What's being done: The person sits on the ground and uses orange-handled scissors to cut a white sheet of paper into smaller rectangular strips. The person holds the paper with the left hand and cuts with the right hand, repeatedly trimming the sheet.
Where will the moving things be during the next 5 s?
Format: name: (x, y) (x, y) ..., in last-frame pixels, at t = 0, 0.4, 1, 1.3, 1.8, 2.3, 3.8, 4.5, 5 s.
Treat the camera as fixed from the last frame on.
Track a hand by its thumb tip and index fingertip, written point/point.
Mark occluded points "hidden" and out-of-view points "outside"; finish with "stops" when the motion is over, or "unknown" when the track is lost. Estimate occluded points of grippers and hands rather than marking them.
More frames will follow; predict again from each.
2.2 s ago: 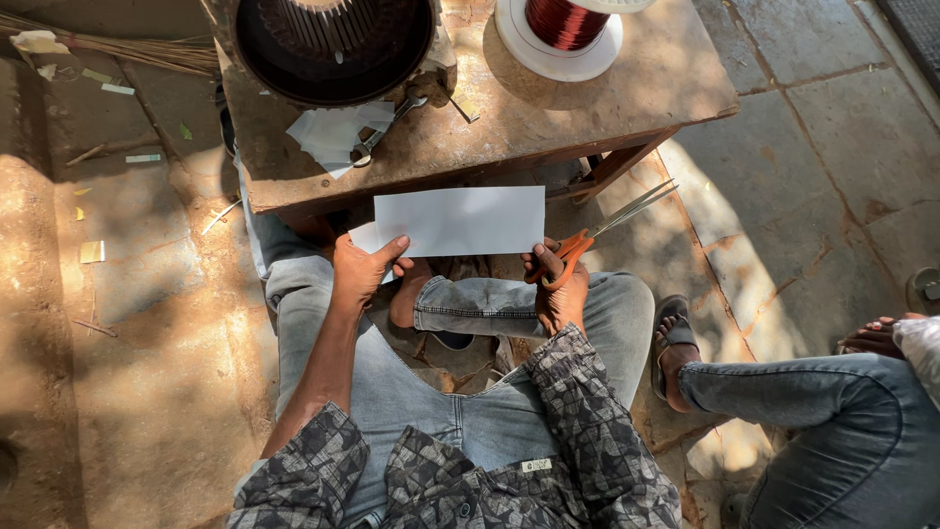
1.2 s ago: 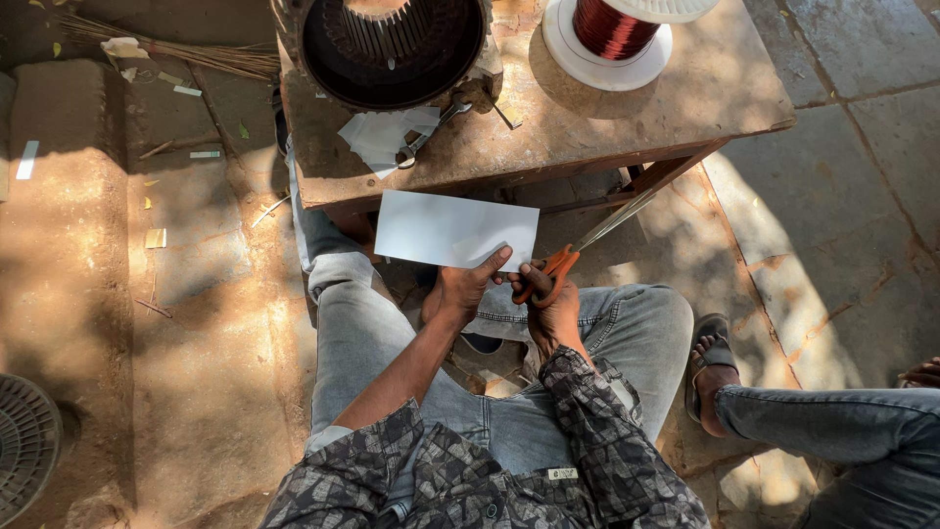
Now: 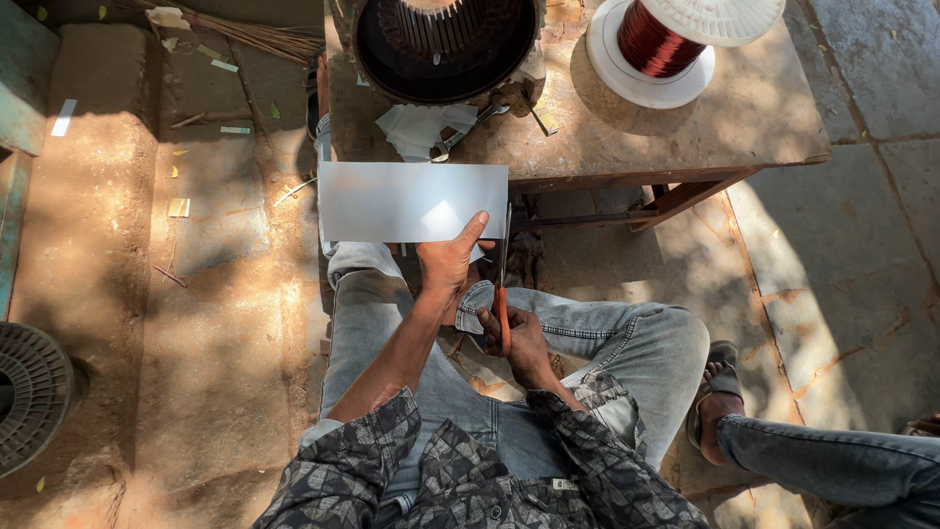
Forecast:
orange-handled scissors: (501, 287) (502, 286) (502, 285) (504, 284) (504, 285) (504, 284) (512, 280) (517, 279) (520, 276)
large white paper sheet: (413, 203) (414, 202) (412, 201) (416, 202) (413, 204) (413, 206) (425, 214) (432, 219) (438, 222)
left hand: (482, 214)/(474, 205) (480, 215)/(474, 204) (481, 214)/(473, 204) (483, 217)/(476, 208) (484, 218)/(476, 208) (485, 219)/(476, 209) (494, 230)/(484, 220) (499, 237)/(489, 228) (503, 240)/(493, 232)
right hand: (480, 311)/(487, 328) (479, 311)/(487, 329) (481, 310)/(484, 329) (482, 307)/(490, 328) (483, 306)/(490, 327) (486, 305)/(491, 328) (493, 299)/(497, 323) stops

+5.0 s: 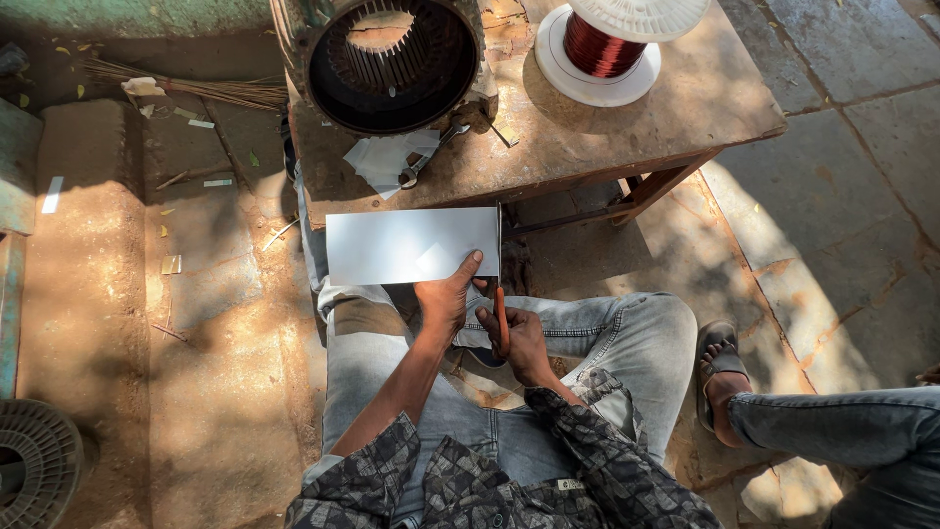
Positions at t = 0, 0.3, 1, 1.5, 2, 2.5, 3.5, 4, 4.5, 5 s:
orange-handled scissors: (499, 287) (501, 286) (508, 283) (510, 282) (517, 279) (543, 268) (599, 268) (591, 272) (567, 278) (552, 277)
large white paper sheet: (411, 245) (414, 247) (423, 247) (428, 248) (434, 249) (427, 245) (556, 244) (552, 245) (531, 251) (529, 248)
small white paper strip: (439, 264) (438, 266) (449, 266) (452, 267) (457, 268) (452, 267) (458, 282) (473, 275) (490, 282) (487, 276)
left hand: (476, 254)/(466, 248) (478, 256)/(468, 249) (485, 261)/(478, 255) (489, 261)/(479, 254) (497, 263)/(486, 257) (490, 261)/(479, 253) (451, 250)/(475, 253) (462, 256)/(474, 253) (483, 264)/(479, 252) (481, 259)/(484, 254)
right hand: (481, 312)/(490, 332) (482, 309)/(494, 332) (483, 309)/(495, 325) (487, 307)/(494, 319) (492, 304)/(495, 313) (513, 294)/(512, 298) (557, 278)/(564, 277) (547, 280)/(553, 282) (529, 289)/(532, 289) (511, 295)/(516, 294)

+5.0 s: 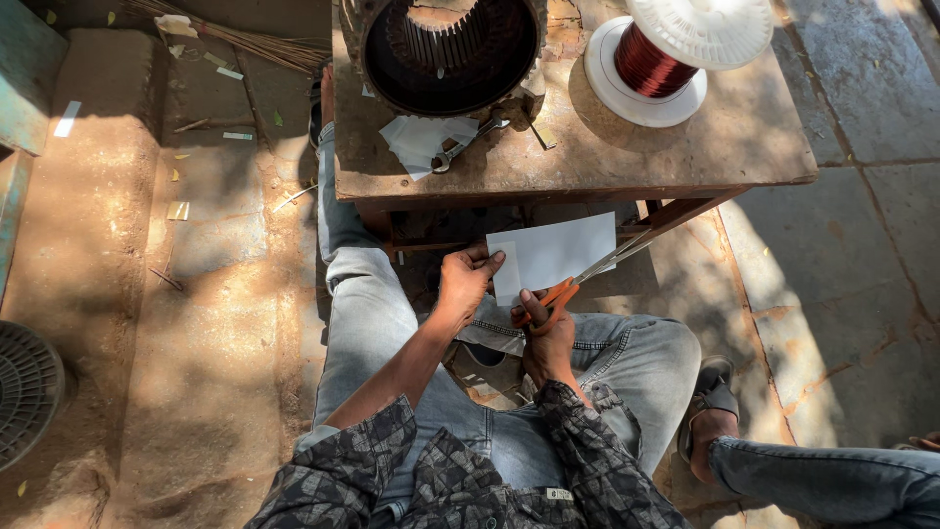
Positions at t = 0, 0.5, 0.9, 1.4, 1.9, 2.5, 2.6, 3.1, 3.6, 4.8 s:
orange-handled scissors: (570, 285) (565, 286) (563, 290) (564, 288) (490, 300) (480, 312) (481, 311) (487, 310) (493, 307) (503, 299)
large white paper sheet: (552, 253) (529, 261) (540, 262) (543, 260) (467, 201) (498, 227) (499, 230) (524, 226) (531, 228) (516, 238)
small white paper strip: (505, 273) (504, 274) (503, 278) (504, 277) (427, 233) (449, 245) (455, 247) (461, 248) (468, 250) (447, 242)
left hand: (502, 255)/(505, 251) (502, 256)/(506, 255) (501, 258)/(501, 258) (506, 268)/(501, 268) (422, 215)/(420, 215) (449, 233)/(446, 233) (454, 235)/(450, 236) (460, 237)/(456, 236) (467, 237)/(463, 238) (450, 234)/(453, 232)
right hand: (527, 296)/(531, 296) (520, 298)/(523, 298) (518, 300)/(523, 303) (521, 300)/(524, 301) (475, 329)/(480, 342) (468, 340)/(480, 360) (469, 338)/(481, 359) (471, 334)/(483, 355) (476, 332)/(486, 352) (485, 324)/(495, 347)

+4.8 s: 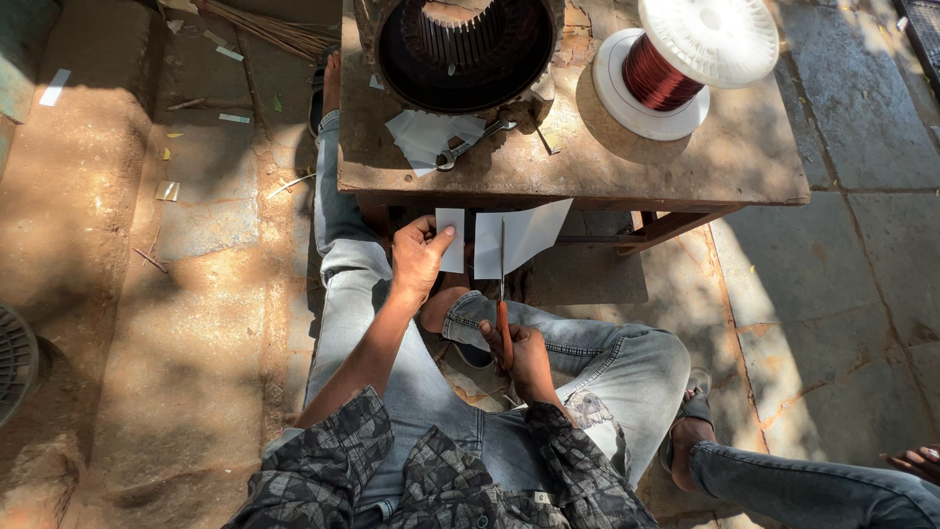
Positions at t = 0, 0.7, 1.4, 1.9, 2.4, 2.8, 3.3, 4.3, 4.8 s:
orange-handled scissors: (502, 300) (495, 302) (477, 261) (478, 258) (477, 257) (479, 255) (480, 247) (485, 220) (500, 194)
large white paper sheet: (519, 240) (513, 240) (504, 195) (501, 198) (500, 199) (505, 202) (509, 202) (516, 193) (550, 191)
small white paper strip: (449, 240) (451, 240) (427, 203) (427, 208) (426, 208) (433, 210) (436, 209) (442, 193) (396, 169)
left hand: (453, 231)/(455, 230) (479, 246)/(478, 222) (453, 210)/(448, 185) (456, 213)/(453, 189) (457, 216)/(451, 190) (460, 220)/(457, 194) (464, 220)/(460, 192) (469, 207)/(463, 183) (432, 179)/(418, 168)
right hand: (483, 324)/(491, 347) (478, 323)/(493, 352) (463, 281)/(483, 308) (465, 277)/(484, 305) (465, 280)/(485, 305) (466, 277)/(487, 304) (466, 267)/(483, 294) (470, 242)/(476, 260) (484, 216)/(486, 232)

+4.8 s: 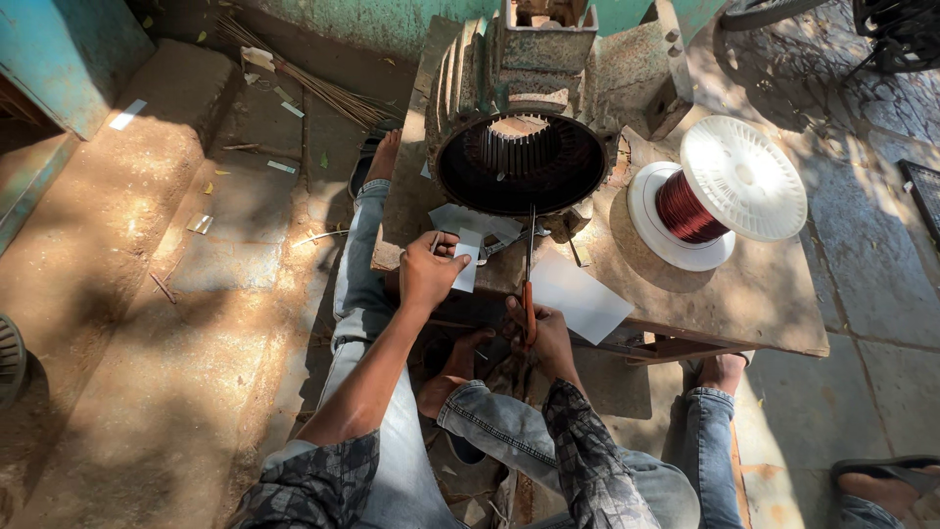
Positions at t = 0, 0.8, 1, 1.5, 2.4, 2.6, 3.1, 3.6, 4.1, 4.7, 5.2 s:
orange-handled scissors: (529, 282) (561, 263) (561, 272) (577, 346) (585, 357) (599, 357) (619, 369) (618, 366) (629, 371) (554, 355) (594, 372)
large white paper sheet: (579, 297) (579, 297) (579, 297) (573, 281) (530, 299) (536, 318) (550, 335) (548, 336) (535, 336) (480, 392) (515, 345)
small white paper strip: (435, 242) (436, 223) (502, 246) (485, 281) (450, 303) (454, 310) (468, 322) (465, 316) (454, 313) (483, 329) hidden
small white paper strip: (466, 267) (456, 238) (444, 236) hidden hidden hidden hidden hidden hidden hidden hidden
left hand: (467, 257)/(455, 245) (447, 221)/(437, 224) (518, 253)/(506, 249) (517, 289)/(514, 289) (476, 309)/(472, 306) (479, 320)/(475, 316) (495, 341)/(494, 324) (491, 324)/(489, 319) (480, 317)/(480, 313) (496, 338)/(495, 333) (491, 339)/(483, 330)
right hand: (510, 301)/(508, 315) (564, 280)/(544, 294) (568, 291)/(542, 302) (556, 354)/(534, 357) (563, 359)/(546, 358) (570, 356)/(565, 357) (577, 366)/(582, 367) (574, 365)/(577, 367) (591, 372)/(587, 361) (521, 368)/(523, 369) (555, 365)/(554, 364)

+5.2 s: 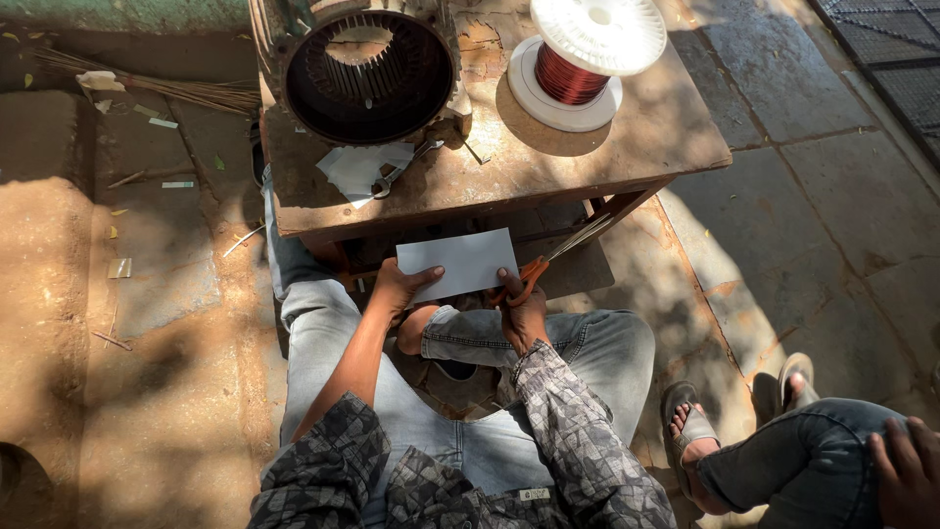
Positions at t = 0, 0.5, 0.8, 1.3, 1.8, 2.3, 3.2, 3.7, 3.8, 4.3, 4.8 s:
orange-handled scissors: (542, 263) (499, 282) (471, 308) (473, 305) (476, 303) (477, 302) (490, 298) (500, 295) (503, 292) (554, 271) (507, 289)
large white paper sheet: (457, 264) (401, 236) (387, 232) (392, 240) (395, 239) (396, 238) (415, 250) (415, 250) (415, 248) (461, 248) (408, 247)
left hand: (438, 270)/(431, 265) (381, 242)/(375, 235) (366, 238)/(361, 226) (374, 243)/(366, 238) (376, 243)/(369, 233) (378, 243)/(372, 234) (394, 253)/(388, 242) (393, 253)/(387, 242) (394, 253)/(387, 242) (373, 248)/(418, 257) (455, 258)/(445, 249)
right hand: (504, 270)/(506, 271) (486, 303)/(475, 310) (463, 330)/(455, 343) (461, 328)/(459, 343) (463, 327)/(459, 342) (463, 327)/(464, 342) (472, 321)/(474, 337) (485, 315)/(479, 327) (488, 311)/(479, 319) (515, 283)/(517, 281) (479, 307)/(478, 311)

